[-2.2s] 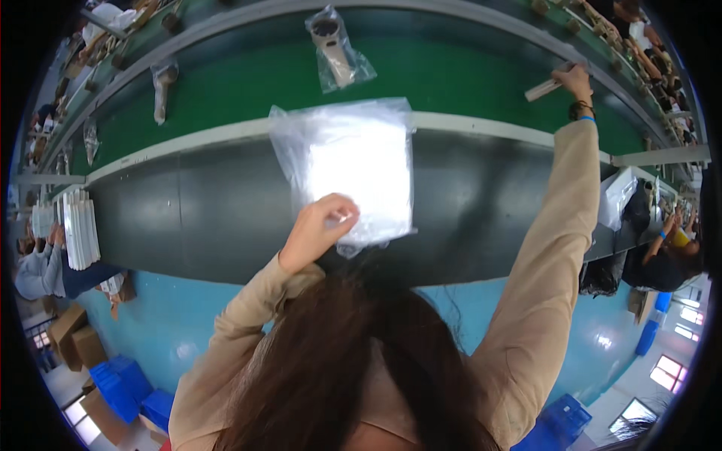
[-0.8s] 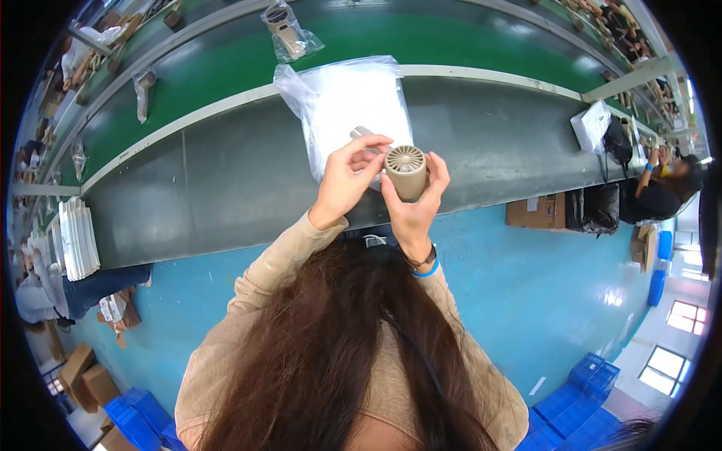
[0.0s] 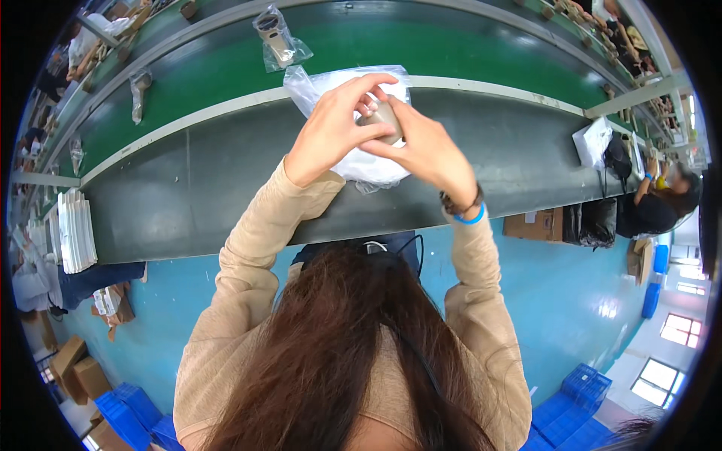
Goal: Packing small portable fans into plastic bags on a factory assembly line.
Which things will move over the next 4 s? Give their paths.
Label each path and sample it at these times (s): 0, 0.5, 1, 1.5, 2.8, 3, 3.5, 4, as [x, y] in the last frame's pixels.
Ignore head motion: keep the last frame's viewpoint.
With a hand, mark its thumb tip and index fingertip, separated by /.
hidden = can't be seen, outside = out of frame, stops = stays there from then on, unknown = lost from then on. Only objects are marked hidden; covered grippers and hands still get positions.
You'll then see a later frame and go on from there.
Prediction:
beige handheld fan: [382, 122] [376, 110] [400, 122] [440, 45] [355, 20] stops
stack of clear plastic bags: [359, 133] [359, 133] [359, 133] [359, 133] [390, 123] [393, 124] [411, 127] [420, 115]
clear plastic bag: [372, 131] [375, 123] [405, 129] [440, 45] [357, 24] stops
left hand: [389, 128]/[393, 81] [373, 104]/[385, 65] [377, 98]/[377, 69] [417, 5]/outside [334, 142]/[328, 113] [344, 145]/[342, 127] [381, 118]/[377, 117] [395, 118]/[379, 98]
right hand: [367, 142]/[390, 93] [377, 133]/[393, 98] [407, 103]/[409, 103] [462, 17]/[459, 18] [423, 139]/[427, 117] [424, 126]/[436, 109] [416, 118]/[423, 107] [424, 114]/[431, 93]

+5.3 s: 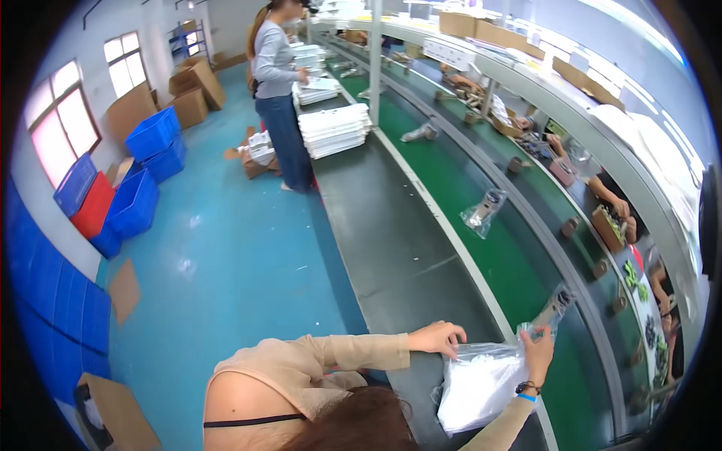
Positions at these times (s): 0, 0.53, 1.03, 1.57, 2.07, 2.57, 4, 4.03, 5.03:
stack of clear plastic bags: [483, 386] [487, 361] [498, 375] [483, 377] [489, 389] [499, 388] [512, 372] [512, 371] [517, 378]
left hand: [452, 358]/[464, 340] [457, 362]/[472, 338] [458, 359]/[472, 351] [460, 369]/[463, 348] [463, 388]/[468, 370] [473, 383]/[477, 372] [468, 403]/[477, 394] [468, 405]/[475, 397] [480, 405]/[482, 397]
right hand: [522, 335]/[534, 331] [516, 327]/[524, 309] [523, 386]/[528, 383] [508, 337]/[504, 325] [509, 361]/[511, 348] [521, 358]/[527, 346] [518, 438]/[523, 427] [514, 440]/[518, 430] outside

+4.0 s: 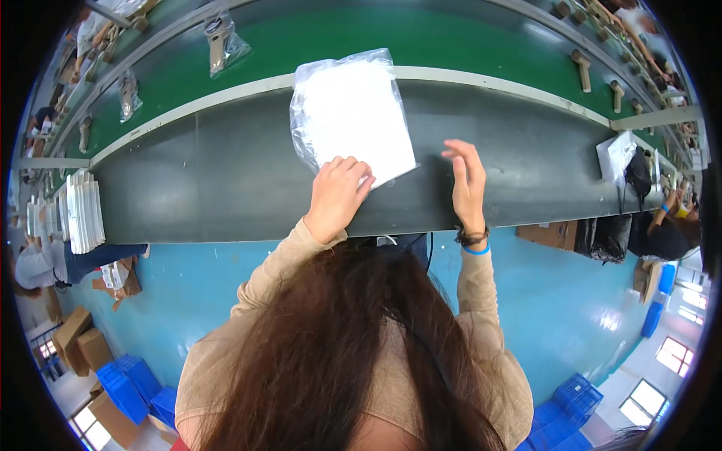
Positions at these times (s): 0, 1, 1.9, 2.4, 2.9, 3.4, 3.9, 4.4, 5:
beige handheld fan: [582, 70] [582, 70] [579, 69] [493, 141] [415, 164] [390, 131] [401, 96] [450, 109] [486, 53]
stack of clear plastic bags: [352, 118] [402, 113] stops
clear plastic bag: hidden hidden hidden hidden [384, 136] [381, 119] [405, 110] [448, 116] [484, 56]
left hand: [373, 183]/[368, 170] [389, 164]/[381, 157] [391, 162]/[387, 163] [403, 150]/[400, 147] [406, 137]/[407, 134] [388, 96]/[387, 93] [387, 60]/[381, 59] [442, 60]/[435, 57] [480, 46]/[475, 38]
right hand: [459, 154]/[449, 141] [524, 113]/[524, 110] [571, 59]/[578, 53] [503, 135]/[517, 125] [412, 172]/[438, 145] [381, 142]/[402, 107] [407, 112]/[426, 97] [459, 83]/[460, 87] [479, 8]/[482, 4]

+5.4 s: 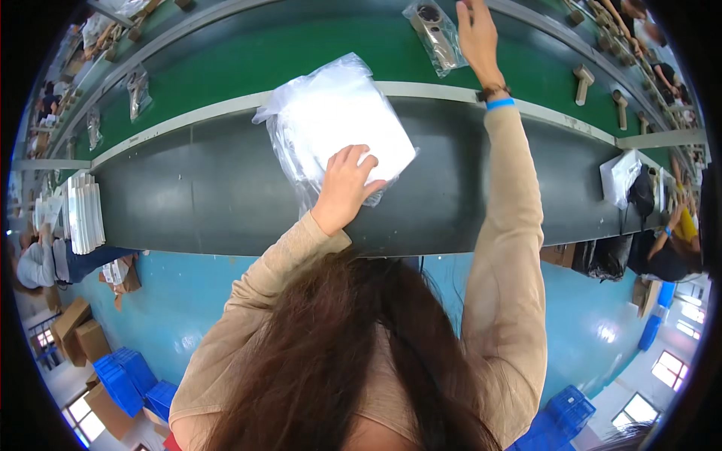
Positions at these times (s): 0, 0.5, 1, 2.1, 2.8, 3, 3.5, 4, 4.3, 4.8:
beige handheld fan: [582, 83] [582, 83] [583, 82] [442, 265] [403, 197] [391, 192] [384, 157] [404, 166] [408, 189] [422, 154]
clear plastic bag: hidden hidden hidden [381, 153] [376, 151] [377, 149] [396, 139] [428, 131] [439, 142] [421, 132]
left hand: [377, 173]/[375, 159] [365, 164]/[365, 155] [360, 182]/[356, 177] [400, 163]/[401, 159] [393, 134]/[398, 133] [395, 125]/[395, 120] [389, 85]/[387, 81] [406, 75]/[402, 73] [425, 78]/[422, 70] [420, 75]/[418, 71]
right hand: [463, 6]/outside [548, 111]/[541, 108] [569, 66]/[587, 70] [452, 199]/[489, 192] [391, 166]/[431, 138] [388, 168]/[425, 137] [391, 143]/[412, 92] [438, 128]/[445, 95] [451, 123]/[456, 111] [430, 135]/[434, 128]

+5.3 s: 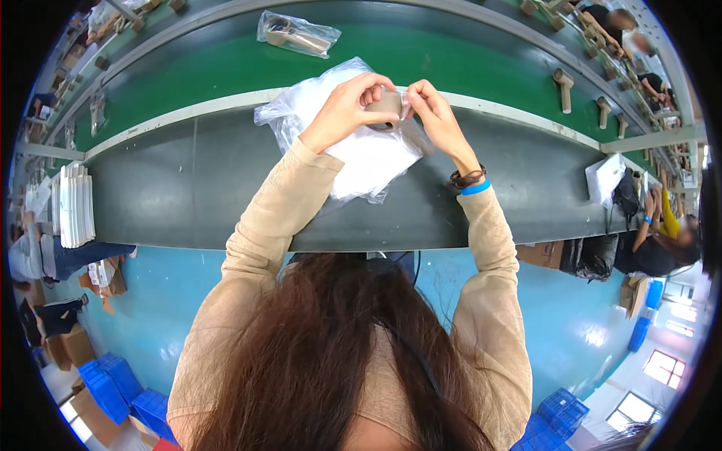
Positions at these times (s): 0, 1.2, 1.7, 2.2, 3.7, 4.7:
beige handheld fan: [393, 114] [398, 108] [370, 146] [370, 144] [426, 51] [316, 31]
beige handheld fan: [563, 89] [563, 89] [563, 89] [563, 89] [563, 89] [502, 61]
clear plastic bag: [403, 122] [402, 117] [373, 156] [374, 156] [423, 55] [317, 30]
left hand: [392, 108]/[388, 91] [378, 82]/[374, 77] [344, 101]/[345, 102] [351, 100]/[351, 102] [415, 49]/[408, 36] [388, 177]/[382, 173]
right hand: [407, 97]/[408, 100] [405, 128]/[412, 105] [377, 159]/[392, 151] [386, 122]/[385, 123] [437, 13]/[435, 11] [499, 62]/[509, 42]

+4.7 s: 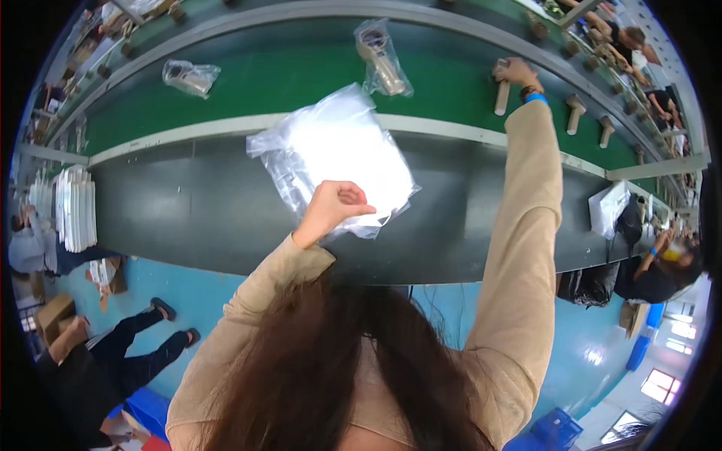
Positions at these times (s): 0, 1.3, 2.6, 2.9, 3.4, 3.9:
beige handheld fan: [503, 83] [369, 254] [409, 125] [421, 64] [418, 71] [418, 71]
clear plastic bag: hidden [346, 208] [412, 123] [421, 66] [422, 74] [422, 74]
left hand: [373, 209]/[368, 205] [373, 188]/[378, 183] [414, 64]/[408, 65] [424, 20]/[420, 21] [385, 202]/[385, 188] [373, 217]/[369, 211]
right hand: [503, 82]/[515, 59] [370, 230]/[406, 204] [445, 79]/[440, 77] [448, 21]/[449, 22] [450, 28]/[458, 26] [465, 178]/[457, 174]

